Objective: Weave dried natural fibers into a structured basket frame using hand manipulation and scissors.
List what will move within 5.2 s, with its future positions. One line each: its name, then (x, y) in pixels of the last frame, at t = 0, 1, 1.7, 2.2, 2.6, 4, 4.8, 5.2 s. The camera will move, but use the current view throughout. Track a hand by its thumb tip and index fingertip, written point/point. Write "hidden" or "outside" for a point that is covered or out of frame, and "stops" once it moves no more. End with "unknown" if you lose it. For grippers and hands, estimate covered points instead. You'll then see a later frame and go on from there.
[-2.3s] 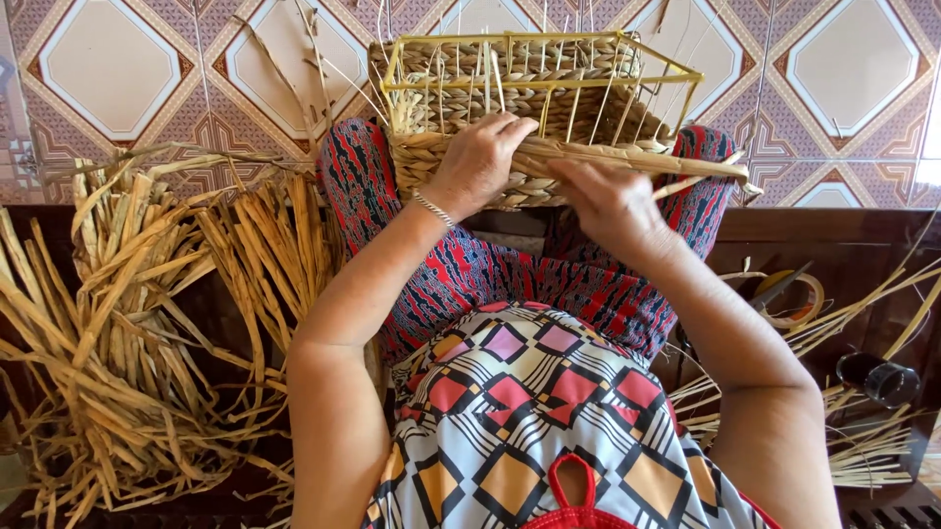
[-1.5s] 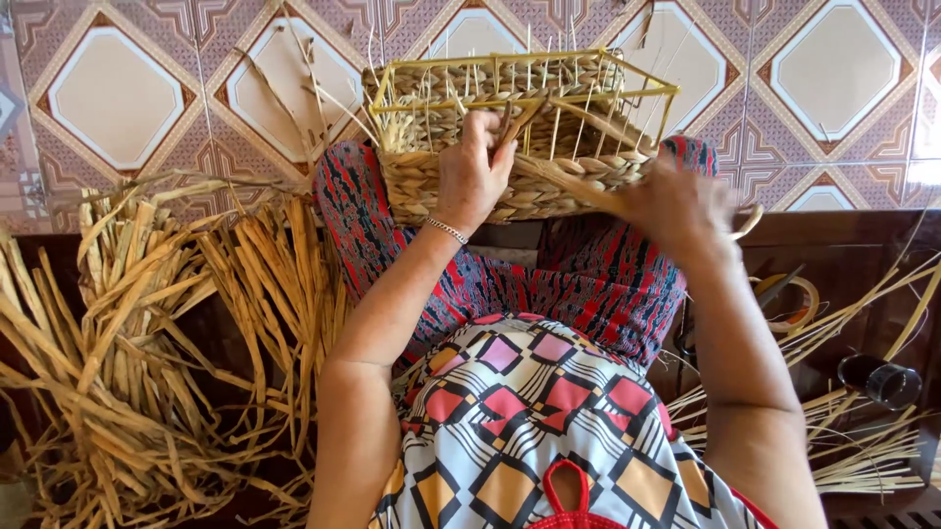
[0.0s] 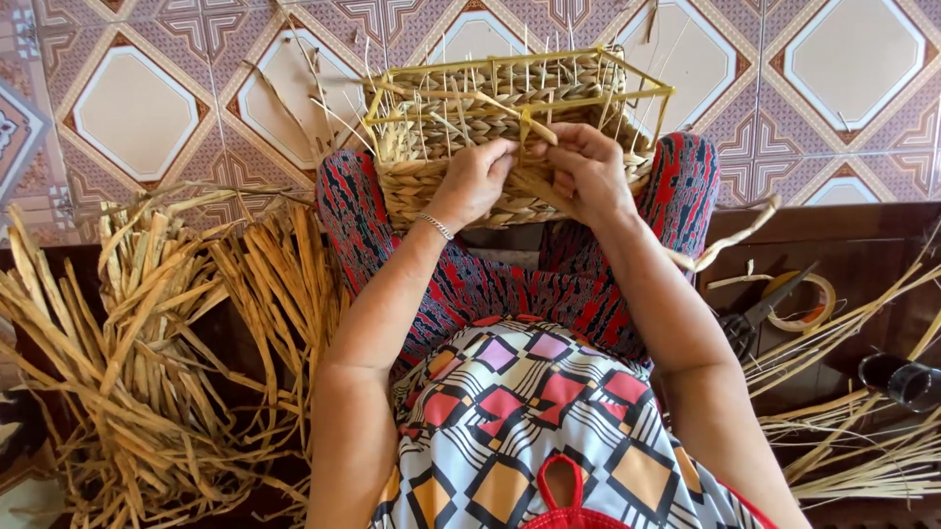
woven basket with yellow wire frame: (512, 135) (513, 142) (456, 165) (455, 158) (455, 158) (507, 129) stops
tapered dried fiber strand: (529, 123) (566, 156) (615, 160) (543, 203) (543, 203) (612, 152) (628, 138) (627, 143)
broad dried fiber strand: (566, 203) (583, 227) (556, 239) (556, 239) (498, 219) (613, 218) (584, 233) (603, 170)
long dried fiber strand: hidden hidden hidden (281, 262) (281, 262) hidden (678, 163) (662, 156)
left hand: (513, 164)/(520, 156) (537, 152)/(519, 171) (348, 194)/(343, 186) (285, 285)/(287, 281) (302, 277)/(288, 281) (517, 177)/(525, 165) (513, 161)/(524, 145) (519, 154)/(522, 142)
right hand: (549, 149)/(544, 135) (638, 166)/(614, 180) (816, 144)/(794, 132) (679, 149)/(668, 134) (502, 196)/(492, 199) unknown

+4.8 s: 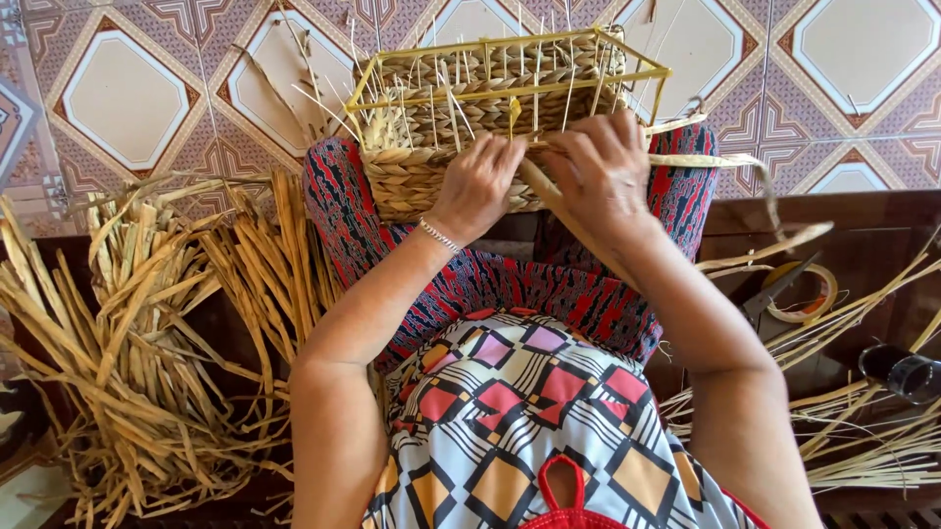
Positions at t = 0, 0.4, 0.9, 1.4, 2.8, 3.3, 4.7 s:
tapered dried fiber strand: (625, 135) (624, 139) (601, 152) (608, 151) (610, 209) (594, 195) (663, 186)
broad dried fiber strand: (581, 232) (599, 167) (591, 164) (596, 170) (597, 159) (608, 162) (662, 230)
long dried fiber strand: (676, 160) (660, 153) (660, 157) (665, 163) (656, 168) (720, 174) (652, 116)
left hand: (506, 158)/(518, 142) (513, 151)/(516, 138) (516, 170)/(539, 146) (542, 148)/(535, 152) (539, 132)/(532, 114) (533, 138)/(518, 71) (545, 129)/(539, 136)
right hand: (530, 167)/(549, 153) (598, 171)/(619, 162) (612, 154)/(636, 151) (609, 171)/(624, 159) (597, 158)/(631, 166) (609, 164)/(625, 145) (558, 159)/(559, 167)

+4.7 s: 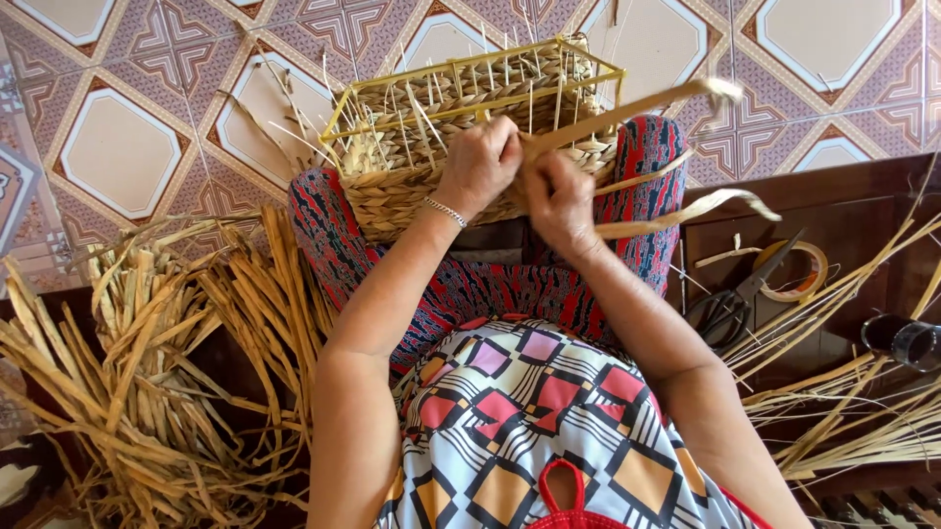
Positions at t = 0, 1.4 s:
tapered dried fiber strand: (632, 182) (572, 173)
broad dried fiber strand: (640, 225) (572, 178)
long dried fiber strand: (617, 115) (579, 168)
right hand: (530, 164)/(533, 172) (571, 190)/(587, 177)

